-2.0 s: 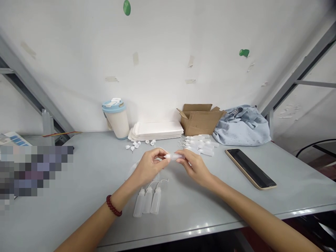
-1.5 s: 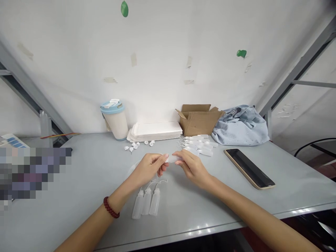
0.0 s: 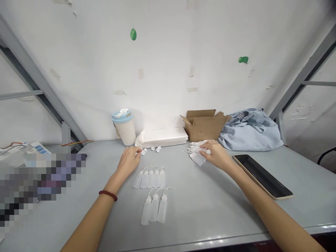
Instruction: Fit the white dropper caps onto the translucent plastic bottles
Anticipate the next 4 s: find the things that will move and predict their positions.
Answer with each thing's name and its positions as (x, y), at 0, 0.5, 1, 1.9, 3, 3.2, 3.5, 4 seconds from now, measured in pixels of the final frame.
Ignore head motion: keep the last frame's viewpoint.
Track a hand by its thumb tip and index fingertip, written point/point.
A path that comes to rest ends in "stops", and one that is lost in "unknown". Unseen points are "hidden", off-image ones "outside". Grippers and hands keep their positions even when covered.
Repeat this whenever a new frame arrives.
translucent plastic bottle: (162, 209) (162, 209) (162, 210) (172, 199) (181, 169) (180, 169) stops
white dropper cap: hidden hidden (142, 154) (149, 154) (159, 159) (164, 165) (166, 166) (169, 161)
left hand: (139, 153)/(143, 152) (140, 155)/(142, 151) (142, 155)/(146, 153) (153, 153)/(151, 155) (160, 158)/(164, 159) (163, 166)/(167, 166) (165, 167)/(169, 168) (171, 160)/(172, 162)
right hand: (201, 151)/(199, 150) (196, 153)/(196, 154) (169, 213)/(159, 200) (172, 208)/(166, 198) (180, 171)/(174, 168) (180, 171)/(177, 165) (179, 172)/(176, 165) (178, 171)/(173, 161)

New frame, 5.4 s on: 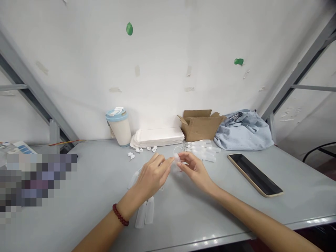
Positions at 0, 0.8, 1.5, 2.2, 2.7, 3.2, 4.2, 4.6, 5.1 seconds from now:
translucent plastic bottle: (178, 163) (173, 168) (177, 171) (178, 171) (180, 172) stops
white dropper cap: (172, 160) (161, 157) (168, 165) (172, 169) (173, 169) (173, 170) (176, 169) (175, 170) (175, 172)
left hand: (169, 164)/(175, 158) (166, 154)/(167, 161) (172, 166)/(173, 165) (173, 166)/(170, 175) (174, 171)/(177, 171) (176, 169)/(172, 179) (177, 169)/(177, 175) (178, 170)/(175, 178) (178, 173)/(177, 180)
right hand: (178, 162)/(177, 157) (175, 168)/(171, 164) (177, 166)/(172, 165) (176, 165)/(176, 169) (175, 163)/(182, 171) (175, 165)/(181, 172) (177, 161)/(181, 168) stops

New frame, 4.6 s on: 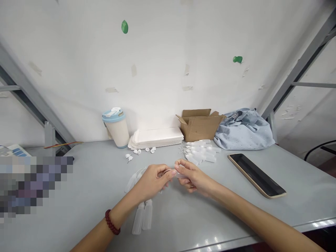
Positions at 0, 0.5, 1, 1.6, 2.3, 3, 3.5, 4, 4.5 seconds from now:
translucent plastic bottle: (180, 174) (181, 176) (180, 168) (178, 168) (180, 171) (180, 172) (196, 144) (200, 144) (208, 136)
white dropper cap: (174, 172) (174, 175) (173, 169) (172, 170) (175, 172) (174, 174) (189, 143) (192, 143) (201, 132)
left hand: (177, 172)/(173, 181) (177, 176)/(176, 183) (174, 171)/(168, 182) (174, 166)/(173, 180) (177, 171)/(175, 181) (175, 178)/(171, 186) (131, 155)/(133, 155) (133, 159)/(136, 159) (134, 160)/(136, 160)
right hand: (175, 165)/(180, 171) (174, 166)/(181, 171) (176, 165)/(178, 171) (178, 162)/(179, 170) (178, 162)/(180, 172) (177, 162)/(176, 173) (194, 143)/(192, 145) (198, 145)/(196, 142) (207, 138)/(207, 133)

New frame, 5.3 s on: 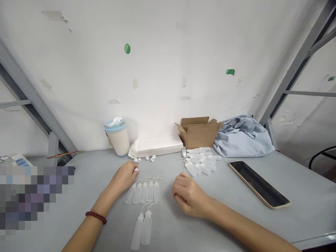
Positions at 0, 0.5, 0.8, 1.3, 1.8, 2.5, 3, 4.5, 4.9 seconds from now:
translucent plastic bottle: (157, 193) (157, 193) (158, 192) (171, 179) (171, 181) (178, 184) (178, 183) (179, 178) (175, 171)
white dropper cap: (136, 169) (141, 169) (143, 163) (156, 168) (160, 171) (169, 181) (169, 180) (171, 178) (166, 174)
left hand: (136, 170)/(138, 171) (142, 169)/(144, 168) (146, 164)/(147, 162) (159, 168)/(159, 167) (163, 171)/(168, 169) (171, 181)/(175, 187) (170, 179)/(168, 192) (174, 176)/(174, 183) (170, 175)/(170, 176)
right hand: (179, 191)/(178, 200) (173, 199)/(163, 198) (167, 197)/(155, 194) (170, 184)/(166, 181) (176, 188)/(170, 191) (181, 185)/(181, 183) (180, 184)/(181, 180) (178, 179)/(179, 173) (180, 169)/(178, 171)

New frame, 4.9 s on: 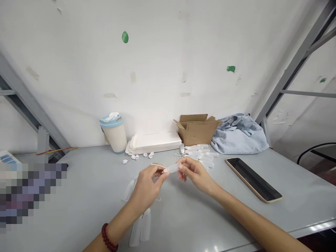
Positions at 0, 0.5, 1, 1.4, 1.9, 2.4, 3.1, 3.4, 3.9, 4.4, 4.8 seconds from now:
translucent plastic bottle: (174, 168) (173, 170) (174, 171) (176, 169) (176, 172) (194, 147) (199, 150) (196, 150) hidden hidden hidden
translucent plastic bottle: (145, 225) (145, 225) (145, 225) (145, 225) (145, 225) (145, 225) (145, 225) (145, 225) (146, 224) (165, 192) (166, 184)
white dropper cap: (166, 171) (165, 171) (166, 173) (168, 172) (169, 173) (187, 146) (192, 150) hidden hidden hidden hidden
white dropper cap: (125, 161) (125, 161) (125, 161) (125, 161) (125, 161) (125, 161) (127, 165) (129, 164) (144, 167) (154, 171) (160, 171)
left hand: (170, 172)/(169, 173) (170, 168)/(170, 179) (170, 174)/(165, 187) (172, 172)/(171, 182) (171, 174)/(167, 190) (124, 159)/(126, 157) (127, 164)/(128, 163) (130, 164)/(131, 161) (147, 167)/(150, 165) (158, 171)/(157, 169) (162, 173)/(164, 169)
right hand: (179, 165)/(177, 168) (178, 168)/(176, 168) (179, 168)/(180, 173) (178, 170)/(174, 166) (178, 170)/(175, 174) (195, 148)/(195, 145) (200, 149)/(200, 147) (191, 155)/(189, 152) (150, 246)/(144, 230) (162, 206)/(162, 199) (166, 196)/(162, 192)

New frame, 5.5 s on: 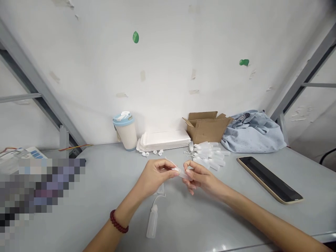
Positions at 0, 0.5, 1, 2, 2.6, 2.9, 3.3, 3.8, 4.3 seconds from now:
translucent plastic bottle: (183, 174) (186, 174) (188, 174) (188, 173) (188, 168) (189, 167) (189, 170) (187, 167) (201, 150)
white dropper cap: (176, 170) (179, 171) (181, 173) (183, 173) (184, 170) (183, 170) (184, 172) (182, 169) (194, 149)
left hand: (179, 173)/(178, 172) (180, 169)/(178, 180) (181, 174)/(182, 179) (184, 171)/(182, 184) (185, 173)/(184, 178) (184, 167)/(184, 182) (183, 174)/(180, 187) (176, 171)/(178, 171) (141, 158)/(146, 152)
right hand: (186, 170)/(187, 174) (187, 167)/(190, 172) (187, 167)/(191, 172) (187, 168)/(188, 170) (188, 166)/(186, 168) (188, 170)/(186, 166) (189, 167)/(188, 171) (189, 163)/(188, 166) (200, 152)/(198, 148)

